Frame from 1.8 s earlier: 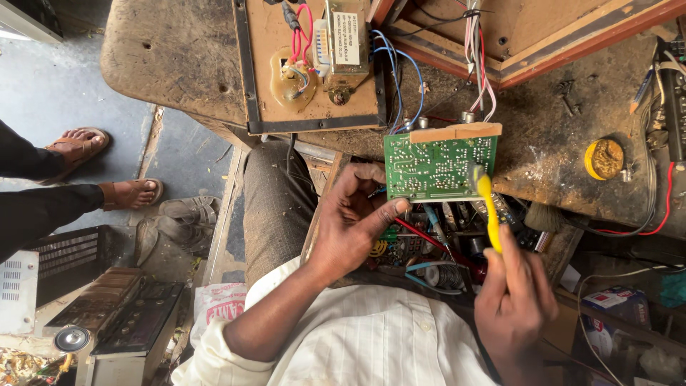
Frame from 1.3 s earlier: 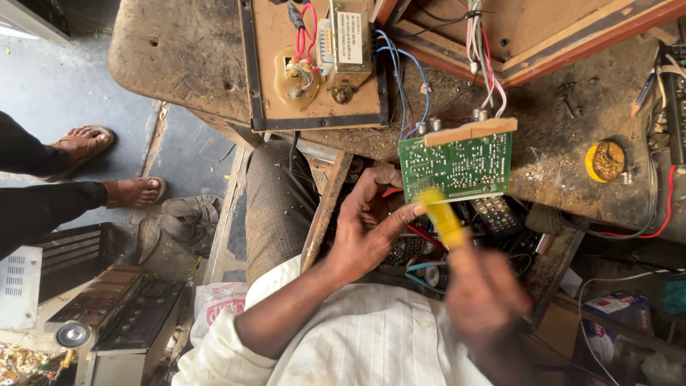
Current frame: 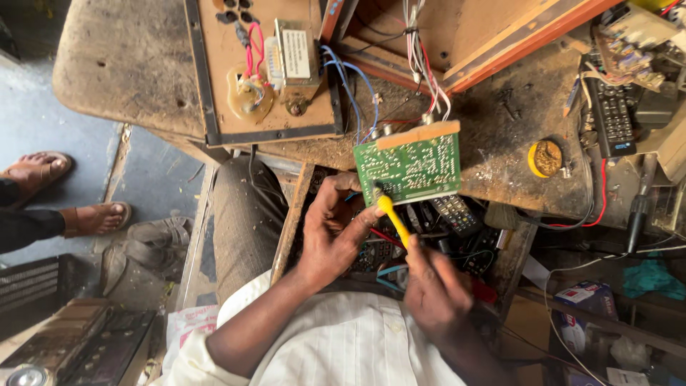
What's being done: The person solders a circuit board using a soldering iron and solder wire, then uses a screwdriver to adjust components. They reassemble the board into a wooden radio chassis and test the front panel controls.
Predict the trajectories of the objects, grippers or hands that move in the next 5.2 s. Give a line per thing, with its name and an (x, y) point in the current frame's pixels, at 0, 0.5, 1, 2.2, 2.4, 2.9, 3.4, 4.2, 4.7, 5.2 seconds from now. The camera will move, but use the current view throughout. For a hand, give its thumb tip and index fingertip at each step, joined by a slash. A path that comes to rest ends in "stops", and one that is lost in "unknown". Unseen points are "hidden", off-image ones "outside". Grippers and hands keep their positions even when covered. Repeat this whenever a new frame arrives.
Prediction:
green circuit board: (408, 167) (418, 155) (410, 153) (441, 171) (442, 172) (443, 171) (445, 169) (452, 171) (450, 174) (444, 173)
yellow toothbrush: (396, 221) (511, 220) (445, 224) stops
teal-handled screwdriver: (402, 227) (402, 227) (402, 227) (624, 222) (627, 214) (631, 204) (588, 250) (469, 259) (457, 266) (460, 263)
left hand: (380, 211)/(368, 188) (380, 206)/(366, 181) (374, 207)/(361, 181) (402, 217)/(393, 193) (402, 219)/(394, 196) (402, 218)/(394, 195) (404, 217)/(396, 194) (412, 226)/(405, 194) (413, 227)/(405, 199) (407, 224)/(399, 199)
right hand: (438, 248)/(437, 227) (504, 249)/(512, 234) (436, 248)/(446, 233) (602, 208)/(603, 205) (612, 207)/(600, 203) (614, 199)/(616, 189) (565, 234)/(593, 226) (440, 223)/(478, 225) (429, 224)/(461, 233) (428, 226)/(462, 232)

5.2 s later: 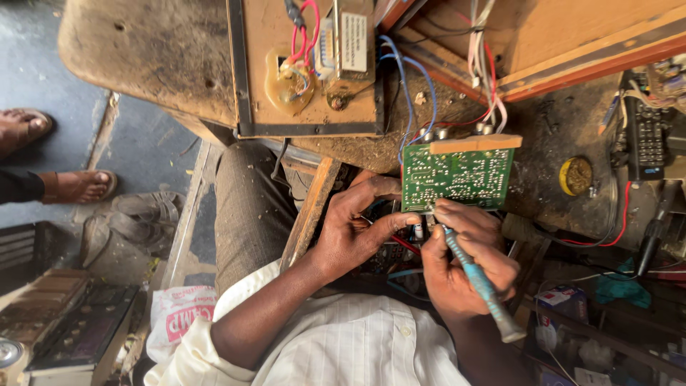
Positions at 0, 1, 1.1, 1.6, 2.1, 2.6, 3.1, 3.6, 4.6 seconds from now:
green circuit board: (457, 176) (402, 147) (405, 145) (439, 126) (440, 127) (433, 118) (427, 110) (456, 103) (400, 115)
teal-handled screwdriver: (472, 272) hidden hidden hidden hidden (386, 223) stops
wooden panel with transformer and port tube: (307, 56) (307, 56) (307, 56) (307, 56) (307, 56) (307, 56) outside (320, 44) hidden
left hand: (413, 224)/(407, 198) (373, 193)/(366, 169) (380, 194)/(372, 173) (411, 178)/(414, 154) (396, 182)/(399, 148) outside outside outside outside
right hand: (436, 228)/(472, 239) (413, 190)/(448, 153) (410, 186)/(442, 145) (416, 170)/(470, 106) (404, 163)/(480, 111) (402, 149)/(472, 107) (394, 140)/(465, 102) (413, 133)/(503, 99) (395, 128)/(398, 125)

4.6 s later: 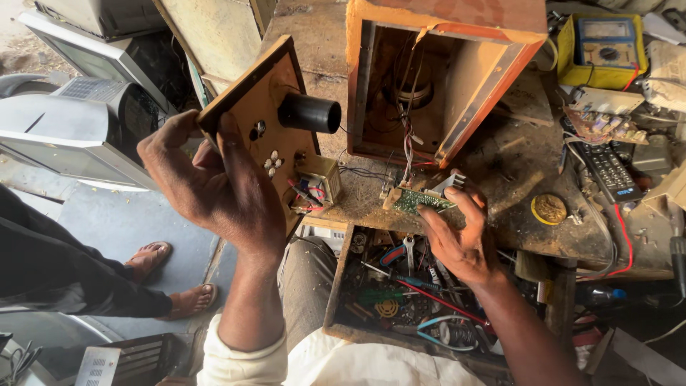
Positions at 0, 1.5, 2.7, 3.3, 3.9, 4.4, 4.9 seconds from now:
green circuit board: (424, 200) (395, 189) (385, 178) (382, 176) (393, 181) (392, 182) (407, 179)
wooden panel with transformer and port tube: (277, 145) (279, 139) (290, 180) (312, 192) (307, 186) stops
left hand: (221, 122)/(204, 116) (247, 135)/(240, 122) (213, 179)/(222, 174) (272, 188)/(274, 203) (399, 215)/(370, 183) (414, 210)/(383, 182) (437, 203)/(389, 174)
right hand: (425, 213)/(423, 208) (408, 207)/(441, 173) (395, 206)/(395, 202) (379, 215)/(367, 203) (401, 207)/(408, 204) (406, 134)/(410, 125) (441, 152)/(437, 143)

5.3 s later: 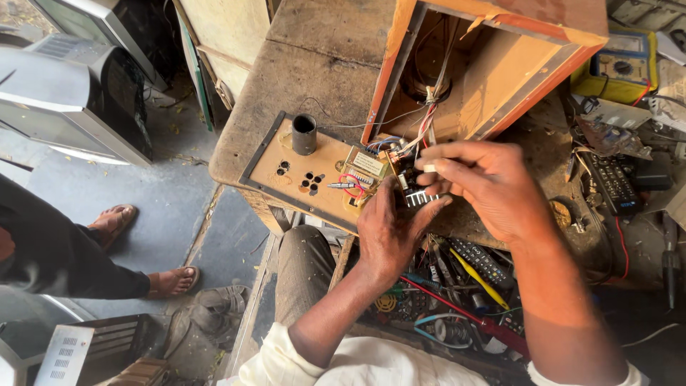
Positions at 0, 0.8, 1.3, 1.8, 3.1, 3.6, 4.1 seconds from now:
left hand: (442, 205)/(400, 175) (445, 205)/(403, 173) (446, 206)/(405, 176) (448, 208)/(401, 175) (449, 207)/(380, 160) (448, 207)/(383, 158) (446, 208)/(384, 163)
right hand: (443, 165)/(428, 155) (432, 174)/(422, 162) (433, 172)/(420, 162) (429, 166)/(427, 144) (426, 173)/(433, 152) (422, 173)/(426, 148) (422, 177)/(426, 158)

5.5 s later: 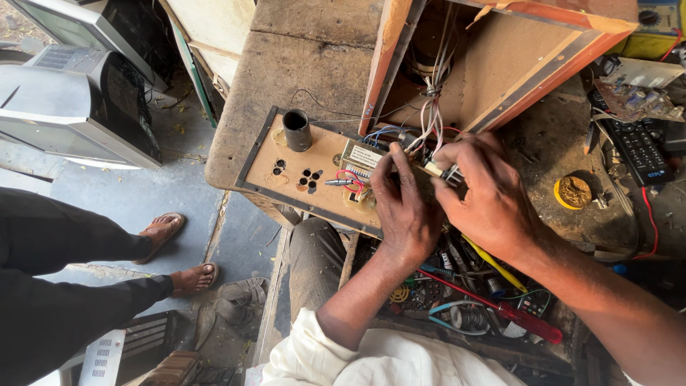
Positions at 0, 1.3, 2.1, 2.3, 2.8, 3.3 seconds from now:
green circuit board: (431, 169) (432, 165) (404, 135) (406, 136) (432, 138) (450, 135)
wooden panel with transformer and port tube: (315, 172) (315, 172) (315, 172) (315, 172) (325, 166) (321, 159)
left hand: (433, 185)/(392, 146) (440, 183)/(382, 137) (409, 116)/(345, 100) (325, 122)/(284, 119) (289, 170)/(265, 172) (291, 172)/(261, 169)
right hand: (438, 180)/(444, 155) (430, 181)/(460, 142) (418, 167)/(427, 131) (427, 155)/(428, 128) (467, 150)/(457, 113) (482, 147)/(464, 98)

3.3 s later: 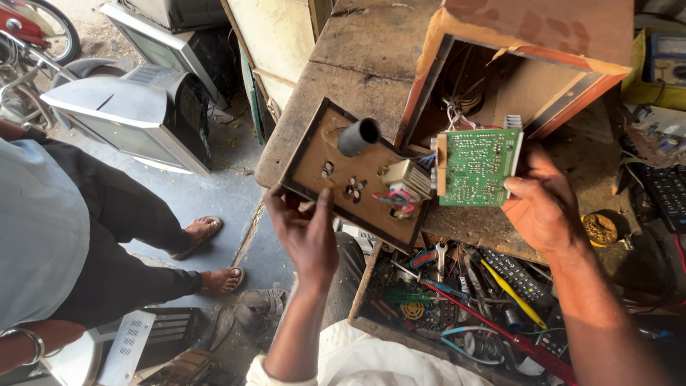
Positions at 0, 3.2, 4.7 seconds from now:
green circuit board: (477, 166) (468, 225) (454, 234)
wooden panel with transformer and port tube: (354, 175) (350, 145) (361, 139)
orange wooden speaker cabinet: (512, 66) (499, 103) (523, 94)
left hand: (325, 187)/(299, 182) (329, 173)/(300, 157) (335, 170)/(304, 150)
right hand: (511, 183)/(496, 136) outside (464, 255)/(482, 226)

